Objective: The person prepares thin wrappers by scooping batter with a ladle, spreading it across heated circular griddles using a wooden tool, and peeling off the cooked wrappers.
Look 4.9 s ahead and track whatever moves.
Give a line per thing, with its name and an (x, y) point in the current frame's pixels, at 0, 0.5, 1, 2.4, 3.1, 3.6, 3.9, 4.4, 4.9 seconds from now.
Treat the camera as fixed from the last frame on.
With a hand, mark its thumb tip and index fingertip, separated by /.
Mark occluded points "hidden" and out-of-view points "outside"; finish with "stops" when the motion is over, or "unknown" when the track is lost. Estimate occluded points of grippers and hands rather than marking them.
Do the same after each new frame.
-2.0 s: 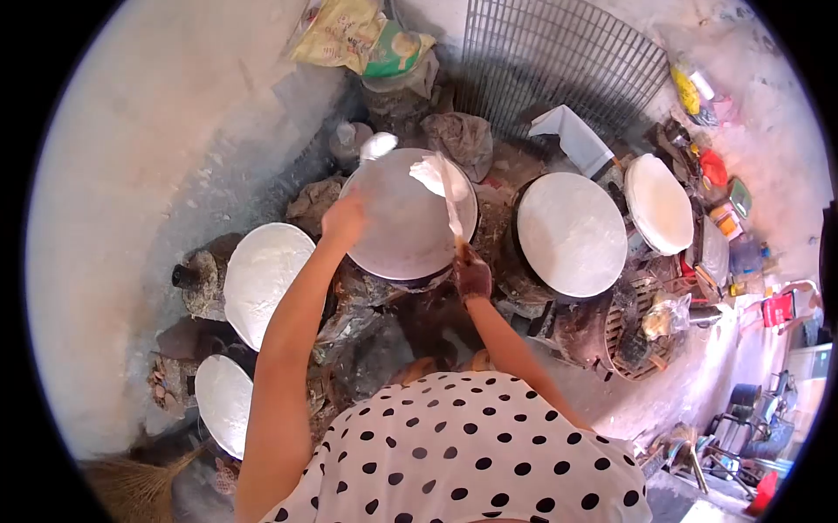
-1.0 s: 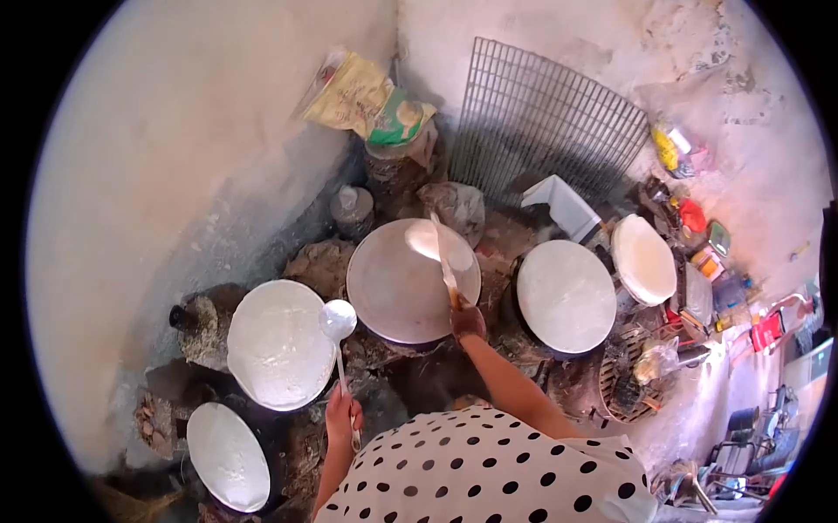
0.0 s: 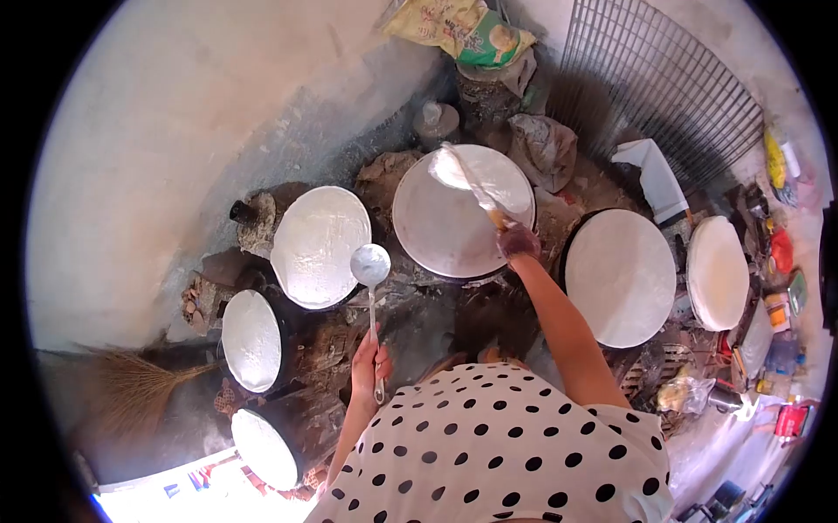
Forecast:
metal ladle: (372, 302) (373, 315) (368, 305) (380, 350) (340, 384) (332, 387) (345, 380) (368, 358) (383, 342)
long wooden spreader: (478, 192) (458, 200) (457, 208) (477, 243) (465, 274) (492, 267) (466, 280) (505, 259) (527, 247)
left hand: (373, 341)/(378, 326) (372, 350)/(378, 336) (369, 341)/(375, 327) (384, 385)/(388, 371) (341, 416)/(346, 405) (331, 418)/(339, 405) (342, 413)/(350, 400) (365, 399)/(372, 383) (378, 382)/(387, 367)
right hand: (499, 228)/(504, 213) (494, 228)/(493, 218) (506, 231)/(498, 215) (533, 244)/(520, 231) (461, 309)/(459, 315) (487, 305)/(486, 309) (478, 321)/(479, 324) (521, 309)/(528, 307) (537, 281)/(537, 291)

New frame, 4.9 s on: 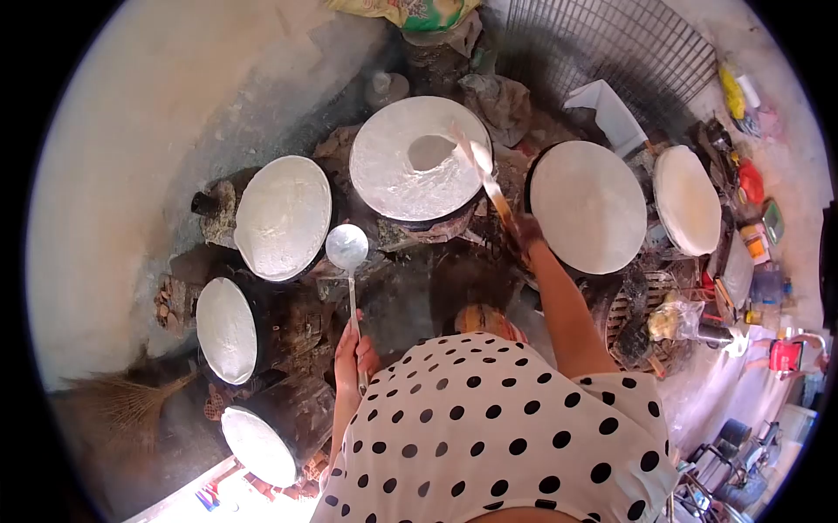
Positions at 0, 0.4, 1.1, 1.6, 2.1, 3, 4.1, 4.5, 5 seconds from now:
metal ladle: (352, 286) (350, 290) (348, 300) (361, 293) (382, 208) (330, 356) (245, 352) (247, 368) (243, 367)
long wooden spreader: (488, 183) (483, 183) (455, 184) (462, 168) (461, 197) (458, 205) (233, 184) (230, 211) (188, 200)
thin round white wrapper: (283, 218) (283, 218) (283, 218) (283, 218) (283, 218) (283, 218) (283, 218) (280, 223) (233, 215)
left hand: (352, 330)/(359, 313) (349, 336)/(356, 318) (348, 344)/(355, 326) (361, 332)/(367, 317) (393, 230)/(397, 231) (332, 385)/(337, 373) (254, 378)/(260, 369) (259, 388)/(262, 380) (257, 389)/(258, 379)
right hand: (504, 215)/(505, 227) (479, 220)/(479, 206) (463, 208)/(460, 203) (479, 200)/(478, 194) (483, 239)/(486, 229) (466, 257)/(479, 251) (259, 172)/(262, 164) (251, 185)/(250, 175) (210, 166)/(211, 154)

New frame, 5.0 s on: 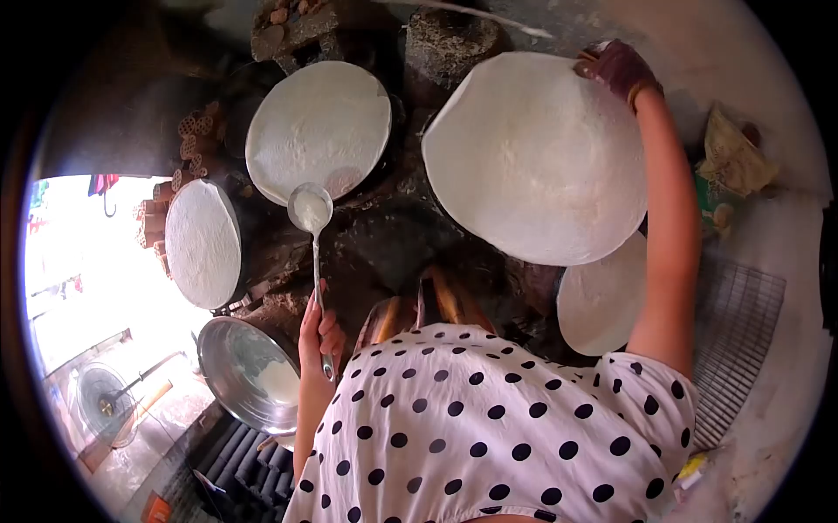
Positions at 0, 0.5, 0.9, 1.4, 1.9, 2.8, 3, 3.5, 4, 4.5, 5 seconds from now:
metal ladle: (316, 252) (380, 281) (501, 379) (554, 433) (439, 456) (259, 391) (261, 412) (277, 403) (233, 504) (258, 451) (250, 449)
long wooden spreader: (504, 22) (625, 273) (656, 513) (622, 449) (610, 395) (276, 402) (281, 417) (292, 407) (247, 473) (273, 443) (267, 433)
thin round white wrapper: (540, 157) (537, 234) (626, 489) (614, 470) (611, 462) stops
left hand: (314, 307)/(319, 284) (354, 330)/(367, 309) (460, 400)/(475, 389) (523, 454)/(534, 445) (424, 471)/(437, 465) (267, 404)/(268, 400) (266, 428)/(270, 422) (283, 414)/(287, 409) (251, 516)/(246, 505) (262, 455)/(264, 456) (256, 457)/(256, 451)
right hand: (577, 65)/(589, 58) (581, 294)/(576, 293) (634, 522)/(637, 522) (600, 475)/(602, 471) (583, 419)/(589, 412) (287, 412)/(286, 405) (294, 427)/(291, 417) (308, 417)/(302, 406) (278, 471)/(259, 469) (292, 445)/(285, 433) (297, 431)/(283, 428)

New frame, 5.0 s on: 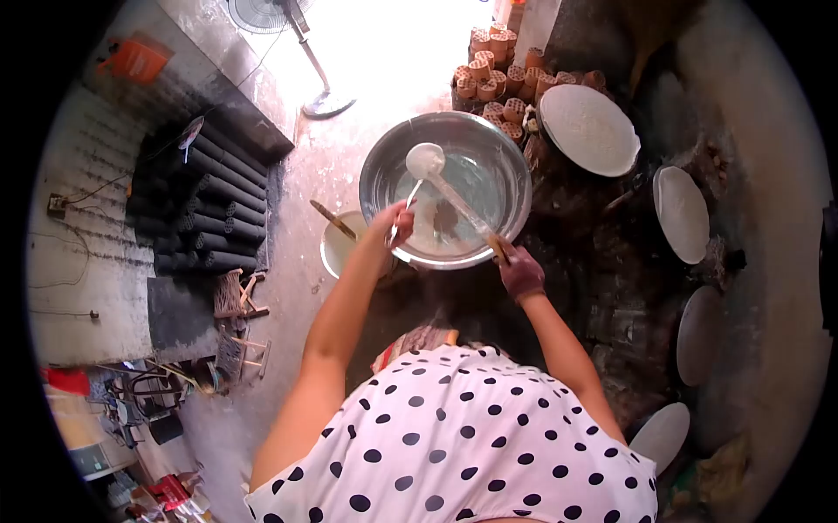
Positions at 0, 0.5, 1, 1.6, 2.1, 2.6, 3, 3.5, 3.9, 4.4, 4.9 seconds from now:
metal ladle: (416, 188) (493, 188) (672, 287) (719, 360) (739, 332) (732, 287) (716, 266) (718, 278) (715, 282) (711, 283) (705, 284)
long wooden spreader: (471, 216) (534, 234) (646, 341) (693, 396) (695, 366) (708, 355) (713, 346) (711, 344) (712, 339) (710, 338) (715, 349)
left hand: (404, 199)/(414, 198) (472, 214)/(479, 215) (664, 277)/(669, 284) (716, 356)/(712, 357) (726, 322)/(731, 321) (723, 282)/(721, 285) (706, 260)/(702, 264) (708, 274)/(708, 278) (705, 281)/(703, 284) (699, 284)/(699, 287) (695, 285)/(694, 288)
right hand: (500, 259)/(502, 240) (550, 289)/(557, 269) (619, 386)/(637, 380) (669, 418)/(675, 418) (672, 363)/(672, 367) (690, 351)/(684, 355) (697, 350)/(697, 352) (692, 358)/(692, 360) (694, 354)/(694, 355) (696, 363)/(695, 362) (701, 371)/(702, 371)

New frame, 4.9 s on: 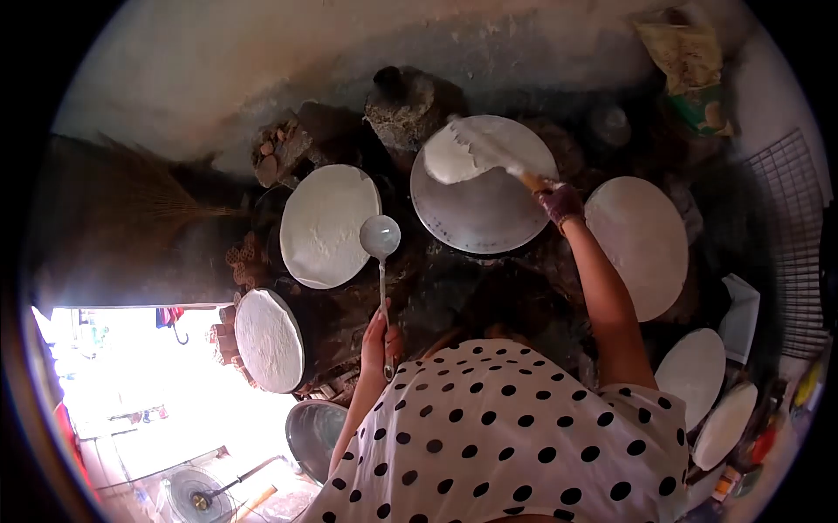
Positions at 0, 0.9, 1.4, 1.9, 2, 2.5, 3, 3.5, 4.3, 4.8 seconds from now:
metal ladle: (382, 276) (377, 290) (378, 319) (372, 334) (370, 338) (341, 356) (352, 350) (385, 330) (397, 317) (420, 304)
long wooden spreader: (504, 162) (484, 189) (497, 193) (515, 196) (447, 229) (425, 243) (462, 256) (513, 240) (505, 215) (540, 216)
left hand: (381, 316)/(389, 301) (376, 326)/(383, 312) (382, 354)/(388, 340) (372, 369)/(380, 357) (369, 373)/(378, 360) (339, 391)/(348, 378) (349, 385)/(358, 371) (376, 368)/(386, 355) (387, 357)/(397, 344) (405, 334)/(418, 326)
right hand: (535, 194)/(538, 183) (532, 196)/(526, 184) (536, 185)/(535, 183) (530, 250)/(529, 250) (475, 267)/(480, 273) (432, 278)/(443, 288) (474, 282)/(473, 294) (522, 282)/(522, 296) (514, 248)/(516, 244) (540, 238)/(540, 241)

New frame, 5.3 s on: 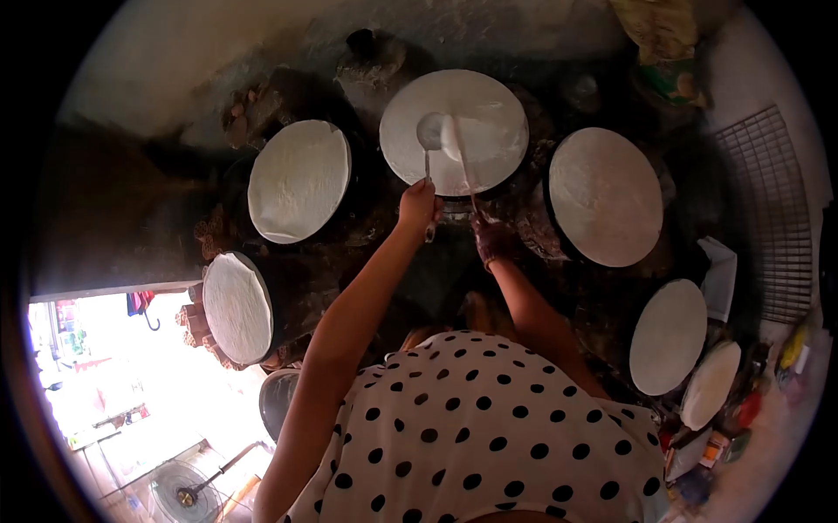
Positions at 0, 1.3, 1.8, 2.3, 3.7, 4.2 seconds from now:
metal ladle: (427, 162) (250, 356) (250, 397) (242, 434) (509, 416) (603, 428)
long wooden spreader: (465, 167) (361, 152) (328, 170) (200, 247) (734, 464) (701, 381)
thin round white wrapper: (237, 307) (237, 307) (237, 307) (244, 306) (714, 439) (714, 394)
left hand: (427, 183)/(435, 186) (270, 400)/(272, 383) (266, 420)/(266, 407) (260, 452)/(261, 442) (474, 448)/(489, 434) (576, 464)/(587, 448)
right hand: (479, 215)/(483, 217) (384, 195)/(399, 190) (337, 208)/(347, 210) (221, 253)/(230, 239) (724, 475)/(731, 470) (689, 417)/(695, 413)

